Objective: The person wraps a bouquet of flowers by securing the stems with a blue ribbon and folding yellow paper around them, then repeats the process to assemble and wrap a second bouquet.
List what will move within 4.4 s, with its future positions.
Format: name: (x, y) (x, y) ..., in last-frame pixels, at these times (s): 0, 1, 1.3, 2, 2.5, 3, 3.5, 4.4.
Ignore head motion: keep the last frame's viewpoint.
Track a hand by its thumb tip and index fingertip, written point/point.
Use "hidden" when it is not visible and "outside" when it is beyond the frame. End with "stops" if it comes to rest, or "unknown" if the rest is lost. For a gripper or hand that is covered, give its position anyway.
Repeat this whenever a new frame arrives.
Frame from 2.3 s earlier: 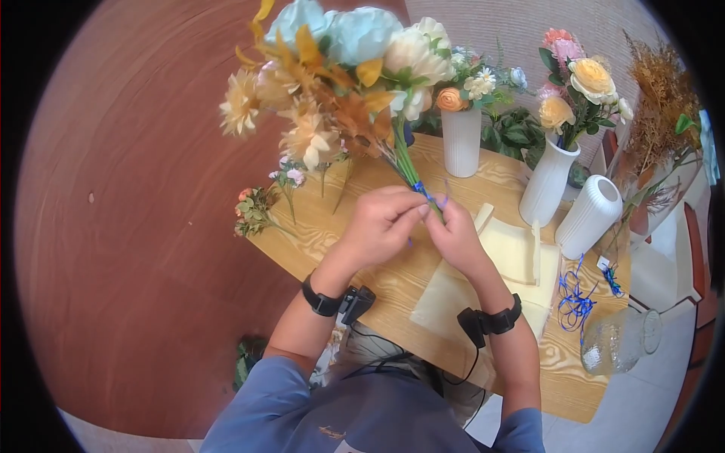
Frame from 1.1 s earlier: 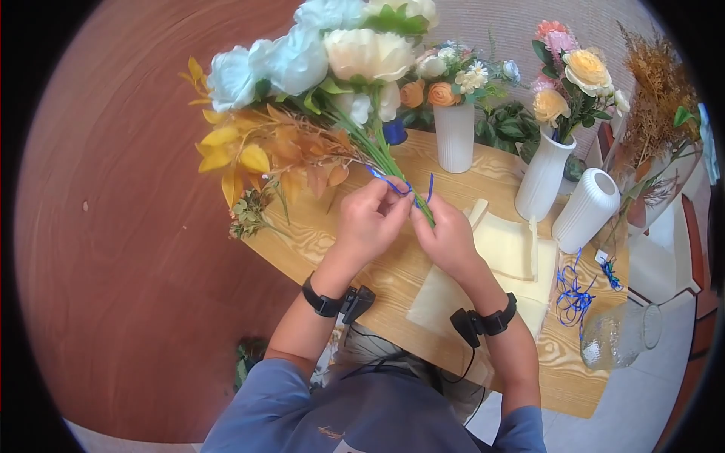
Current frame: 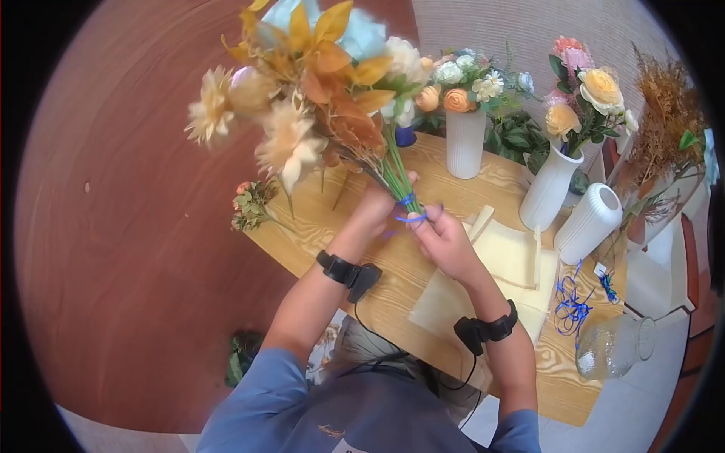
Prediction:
bouquet with light blue roses: (340, 74) (320, 96) (321, 95) (317, 97) (299, 102) (275, 114) (300, 112) (298, 121)
blue ribbon: (409, 207) (409, 219) (410, 219) (427, 206) (438, 192) (494, 183) (572, 222) (550, 298)
beige dahlia stem: (261, 125) (263, 160) (268, 166) (265, 160) (253, 155) (241, 165) (252, 169) (263, 169)
yellow-orange leaf branch: (328, 85) (302, 129) (297, 138) (302, 129) (288, 127) (266, 139) (281, 144) (288, 140)
cream peony bunch: (401, 74) (383, 81) (381, 84) (378, 85) (352, 94) (325, 102) (344, 102) (348, 108)
left hand: (413, 175)/(413, 181) (399, 168)/(398, 178) (395, 167)/(397, 181) (385, 160)/(388, 191) (355, 160)/(357, 191) (332, 160)/(337, 185) (347, 162)/(347, 188) (356, 170)/(359, 193)
right hand: (410, 220)/(407, 225) (407, 222)/(408, 223) (408, 224)/(410, 220) (443, 193)/(435, 192) (495, 173)/(476, 173) (517, 164)/(500, 172) (591, 217)/(585, 233) (547, 249)/(559, 247)

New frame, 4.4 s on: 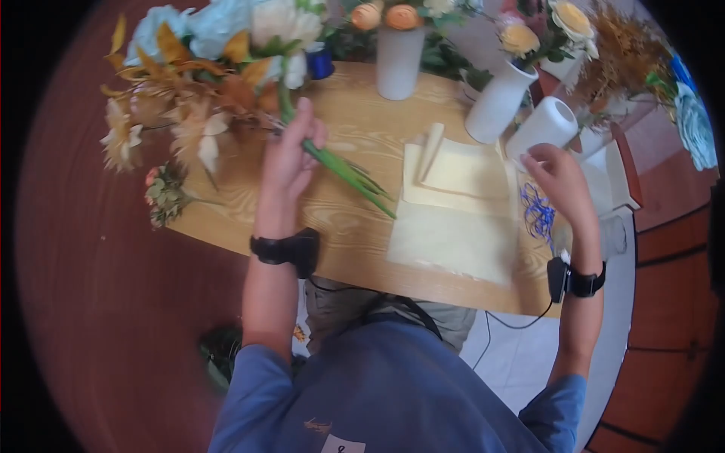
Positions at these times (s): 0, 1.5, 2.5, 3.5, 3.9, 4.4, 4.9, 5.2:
bouquet with light blue roses: (215, 57) (213, 10) outside outside outside outside outside outside
beige dahlia stem: (176, 134) (180, 91) (129, 158) (302, 117) hidden hidden hidden (272, 132)
yellow-orange leaf branch: (204, 85) (123, 57) (102, 67) hidden (55, 110) (88, 156) (90, 148) (120, 126)
white flower stem: hidden hidden hidden hidden hidden (141, 46) (159, 12) outside
cream peony bunch: (283, 28) hidden outside outside outside outside outside outside
left hand: (300, 102)/(307, 130) (305, 103)/(316, 116) (185, 162)/(196, 152) (290, 168)/(284, 169) (287, 34)/(305, 34) (286, 67)/(302, 66) (271, 89)/(287, 90) (219, 141)/(227, 148)
right hand: (527, 161)/(534, 158) (324, 117)/(337, 125) (342, 22)/(362, 34) outside/(364, 11) (309, 41)/(318, 53) (308, 64)/(312, 69) (325, 50)/(331, 47) (355, 24)/(359, 23)

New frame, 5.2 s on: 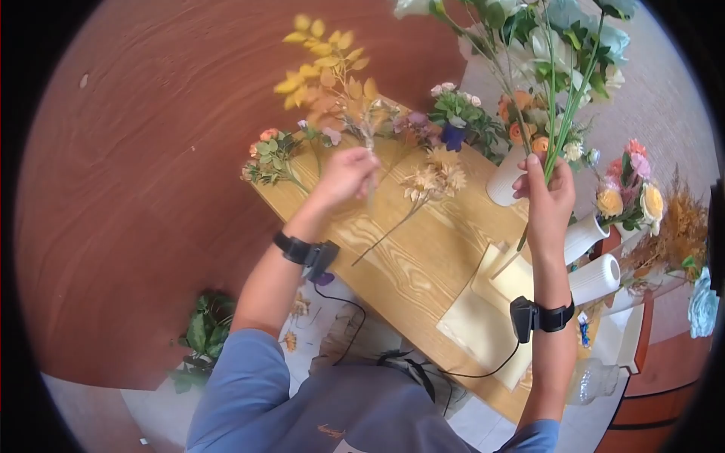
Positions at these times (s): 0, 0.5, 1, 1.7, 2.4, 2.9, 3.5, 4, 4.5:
bouquet with light blue roses: (566, 57) (569, 66) (517, 42) (570, 59) (603, 94) (622, 121) (619, 123) (591, 84) (562, 67)
yellow-orange leaf branch: (340, 91) (380, 170) stops
white flower stem: (453, 23) (456, 30) (407, 43) (393, 66) (465, 134) (490, 166) (469, 179) stops
lilac flower stem: hidden hidden (424, 64) (359, 82) (444, 115) (482, 141) (473, 142) (380, 117) (318, 127)
cream peony bunch: (549, 57) (539, 69) (501, 72) (547, 73) (567, 79) (586, 101) (581, 106) (560, 97) (538, 95)
left hand: (376, 159)/(378, 170) (347, 208)/(341, 212) (477, 152)/(481, 156) (398, 159)/(400, 165) (438, 192)/(439, 198) (467, 214)/(467, 220) (459, 213)/(456, 222) (390, 176)/(386, 187) (336, 181)/(331, 189)
right hand: (535, 157)/(534, 154) (531, 170)/(530, 170) (490, 176)/(493, 174) (540, 174)/(537, 176) (563, 187)/(558, 187) (576, 205)/(569, 204) (572, 206)/(566, 205) (562, 203)/(556, 201) (546, 200)/(541, 199)

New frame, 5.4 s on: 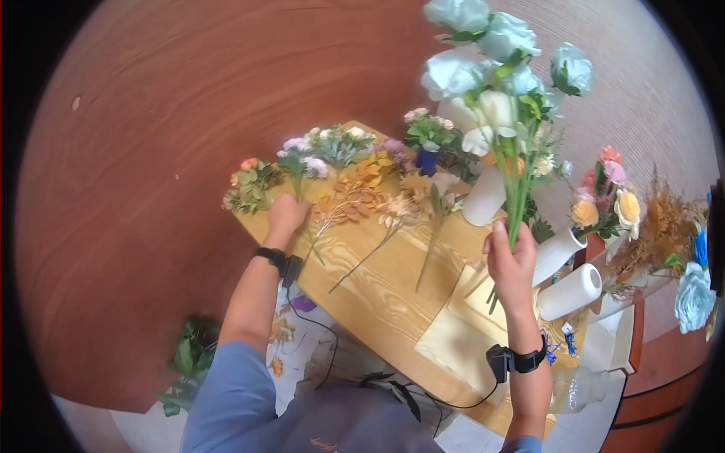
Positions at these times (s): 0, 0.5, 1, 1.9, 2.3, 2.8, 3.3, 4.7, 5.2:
bouquet with light blue roses: (510, 79) (428, 84) (368, 101) (366, 95) (385, 62) (442, 39) (473, 64) (601, 174) (606, 167)
cream peony bunch: (487, 119) (417, 123) (370, 138) (345, 138) (343, 147) (336, 138) (346, 108) (432, 249) (490, 261)
left hand: (310, 201)/(298, 208) (449, 214)/(457, 212) (424, 203)/(432, 204) (402, 208)/(411, 207) (402, 217)/(406, 220) (383, 221)/(385, 223) (343, 185)/(350, 182) (347, 271)/(345, 278) (415, 260)/(413, 265)
right hand: (500, 224)/(494, 225) (464, 218)/(445, 220) (434, 236)/(435, 225) (423, 232)/(415, 230) (449, 213)/(441, 215) (488, 207)/(477, 208) (496, 215)/(486, 214) (586, 218)/(571, 205) (591, 231)/(576, 220)

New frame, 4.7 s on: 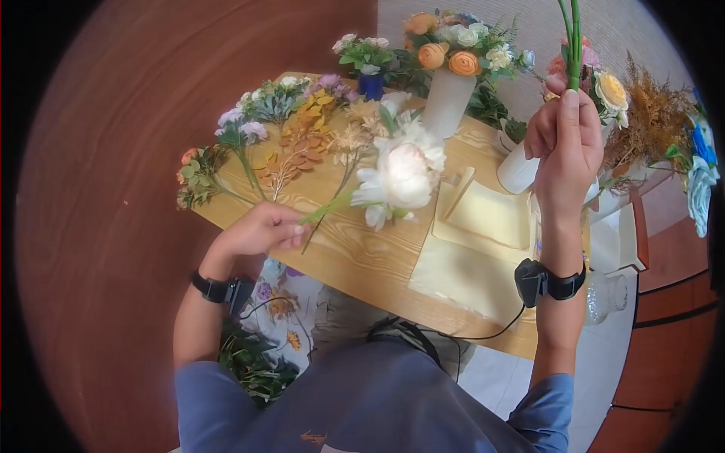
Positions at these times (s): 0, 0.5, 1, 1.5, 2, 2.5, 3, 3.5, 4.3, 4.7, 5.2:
bouquet with light blue roses: (573, 40) (578, 30) (571, 38) (543, 35) outside outside (572, 15) (487, 25) (430, 94) (417, 106) (471, 167)
cream peony bunch: (394, 176) (466, 173) (472, 153) (469, 151) (475, 154) stops
white ribbed vase with mixed flowers: (446, 104) (446, 104) (446, 104) (446, 104) (453, 100) (453, 95) (387, 58) (299, 90) (293, 97) (314, 96) (345, 97)
left hand: (304, 228)/(305, 237) (377, 193)/(378, 199) (417, 179)/(413, 188) (426, 188)/(416, 185) (459, 104)/(432, 79) (473, 83)/(451, 62) (381, 30)/(368, 37) (283, 66)/(277, 70) (274, 74)/(271, 76) unknown
right hand: (570, 96)/(545, 83) (581, 111)/(557, 100) (574, 121)/(552, 113) (552, 130)/(533, 121) (554, 133)/(537, 124) (557, 136)/(542, 129) (571, 102)/(553, 93) (505, 120)/(504, 101) (466, 170)/(467, 160) (400, 203)/(407, 191) (432, 205)/(443, 187)

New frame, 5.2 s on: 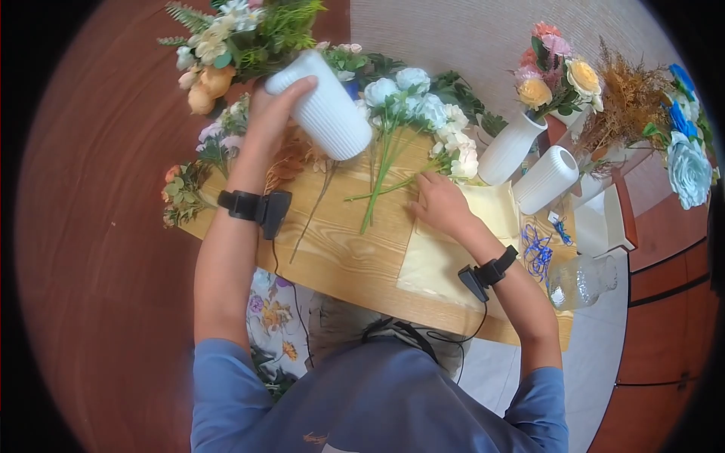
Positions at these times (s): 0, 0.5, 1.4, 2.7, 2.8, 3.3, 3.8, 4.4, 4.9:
white ribbed vase with mixed flowers: (321, 105) (415, 119) (432, 133) stops
pale yellow paper sheet: (485, 207) (485, 207) (485, 207) (479, 225) (478, 226) (488, 227) (480, 190) (481, 186) (479, 194)
left hand: (314, 79)/(305, 74) (419, 100)/(398, 83) (438, 130)/(423, 107) (431, 213)/(421, 210) (431, 214)/(423, 211) (429, 203)/(425, 202) (410, 169)/(416, 175) (402, 166)/(409, 171) (406, 162)/(410, 173)
right hand: (413, 204)/(423, 186) (405, 206)/(414, 184) (421, 205)/(428, 189) (513, 224)/(522, 220) (512, 228)/(520, 226) (535, 226)/(531, 226) (538, 203)/(529, 204) (542, 202)/(532, 206) (545, 202)/(537, 207)

